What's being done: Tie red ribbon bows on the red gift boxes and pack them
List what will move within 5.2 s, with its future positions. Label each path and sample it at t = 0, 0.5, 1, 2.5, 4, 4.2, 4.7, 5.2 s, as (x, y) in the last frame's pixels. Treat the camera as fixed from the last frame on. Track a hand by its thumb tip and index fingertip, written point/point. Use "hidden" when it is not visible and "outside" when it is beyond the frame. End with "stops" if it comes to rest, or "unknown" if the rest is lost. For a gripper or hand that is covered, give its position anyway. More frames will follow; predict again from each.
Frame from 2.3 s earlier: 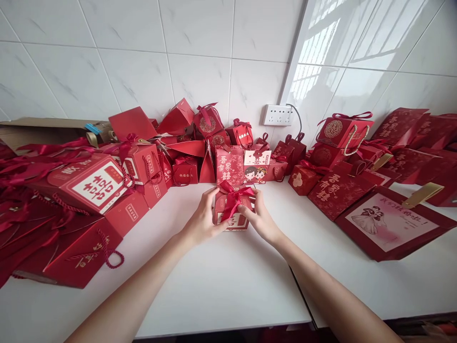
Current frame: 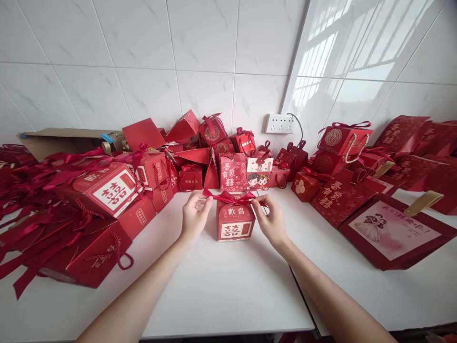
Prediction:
small red gift box with double-happiness label: (235, 220) (235, 220) (235, 220) (222, 224) (228, 291) (228, 290) (227, 293) (222, 296)
red satin ribbon: (234, 200) (232, 202) (234, 201) (225, 200) (247, 271) (248, 272) (245, 272) (238, 270)
left hand: (212, 197)/(210, 201) (210, 198)/(209, 202) (208, 198)/(207, 203) (164, 185)/(163, 190) (223, 251)/(223, 254) (222, 252)/(224, 254) (223, 246)/(223, 254) (219, 244)/(220, 252)
right hand: (254, 200)/(254, 205) (254, 202)/(253, 208) (257, 201)/(256, 206) (284, 177)/(284, 182) (233, 248)/(229, 255) (235, 252)/(235, 257) stops

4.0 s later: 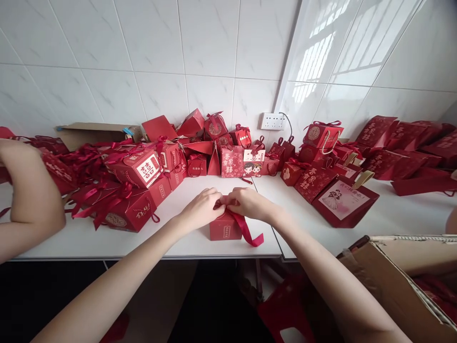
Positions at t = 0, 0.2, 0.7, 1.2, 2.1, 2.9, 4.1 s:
red satin ribbon: (239, 218) (239, 219) (238, 219) (233, 217) (236, 214) (234, 205) (241, 199)
left hand: (223, 206)/(223, 209) (222, 207)/(224, 209) (223, 204)/(223, 209) (221, 203)/(221, 208) (224, 205)/(223, 209) (223, 207)/(221, 209) (217, 168)/(213, 173)
right hand: (230, 206)/(227, 210) (231, 209)/(231, 211) (232, 208)/(232, 211) (230, 207)/(231, 210) (230, 205)/(235, 210) (240, 204)/(245, 205) (292, 155)/(286, 162)

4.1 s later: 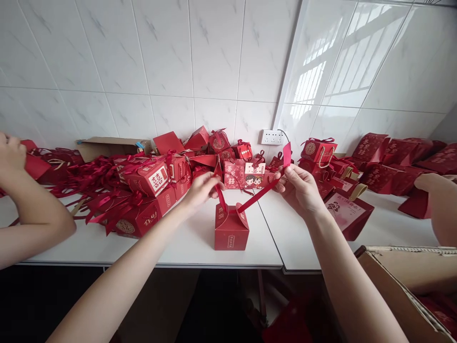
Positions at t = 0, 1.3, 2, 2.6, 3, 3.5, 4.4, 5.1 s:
red satin ribbon: (243, 207) (239, 209) (244, 210) (247, 210) (246, 213) (239, 211) (231, 166) (234, 151)
left hand: (222, 179)/(218, 183) (199, 216)/(206, 215) (211, 215)/(206, 224) (213, 219)/(201, 225) (210, 213)/(197, 218) (186, 176)/(186, 183) (222, 159)/(223, 154) (235, 156)/(232, 154)
right hand: (286, 168)/(282, 174) (295, 172)/(290, 178) (309, 164)/(306, 174) (307, 187)/(313, 185) (305, 202)/(311, 199) (286, 177)/(287, 184) (238, 157)/(235, 157) (234, 152)/(243, 146)

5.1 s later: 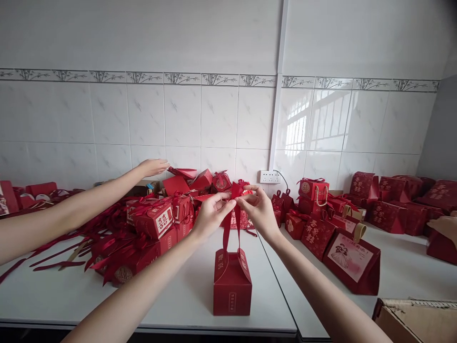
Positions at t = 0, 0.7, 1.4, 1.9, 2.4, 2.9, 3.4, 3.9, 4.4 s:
red satin ribbon: (236, 195) (230, 205) (238, 219) (236, 213) (238, 253) (235, 258) (234, 261) (234, 270) (235, 272)
left hand: (236, 200)/(234, 198) (231, 196)/(226, 200) (242, 213)/(243, 215) (228, 212)/(227, 211) (188, 249)/(184, 255) (216, 257)/(214, 268) (219, 263)/(209, 277) (215, 274)/(203, 280) (215, 275)/(209, 286)
right hand: (235, 197)/(243, 191) (233, 212)/(230, 213) (238, 219)/(236, 211) (247, 206)/(243, 206) (291, 252)/(296, 244) (252, 251)/(258, 267) (247, 266)/(254, 274) (254, 277)/(258, 280) (255, 279)/(258, 283)

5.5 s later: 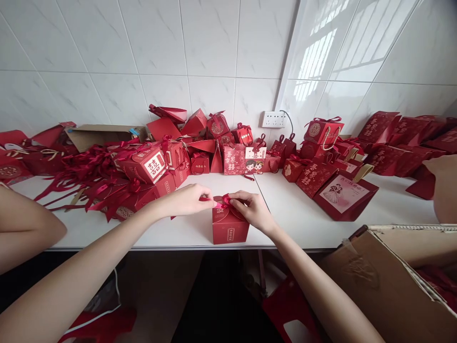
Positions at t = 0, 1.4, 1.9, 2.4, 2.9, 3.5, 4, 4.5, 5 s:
left hand: (219, 206)/(208, 210) (230, 195)/(226, 201) (223, 192)/(225, 203) (223, 196)/(221, 199) (228, 193)/(229, 198) (232, 186)/(231, 189) (229, 187)/(228, 189) (223, 199)/(227, 199) (232, 201)/(227, 201)
right hand: (230, 200)/(222, 201) (230, 200)/(227, 199) (230, 200)/(226, 199) (230, 200)/(226, 199) (230, 201)/(227, 202) (230, 200)/(226, 194) (230, 200)/(227, 204) (231, 199)/(233, 201) (234, 200)/(234, 201)

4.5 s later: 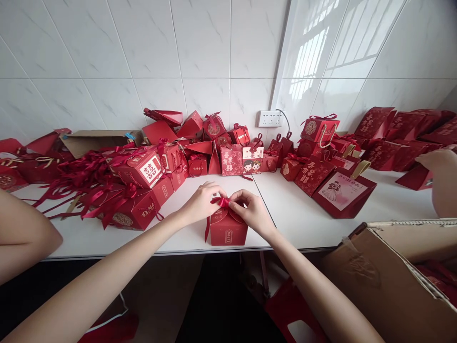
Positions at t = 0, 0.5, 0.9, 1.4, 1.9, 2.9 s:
left hand: (221, 201)/(225, 201) (229, 203)/(225, 203) (230, 202)/(225, 199) (232, 201)/(227, 199) (230, 203)/(226, 202) (222, 206)/(216, 212)
right hand: (228, 202)/(231, 203) (231, 202)/(232, 203) (231, 200)/(231, 202) (238, 203)/(234, 204) (234, 204)/(230, 209) (241, 204)/(248, 217)

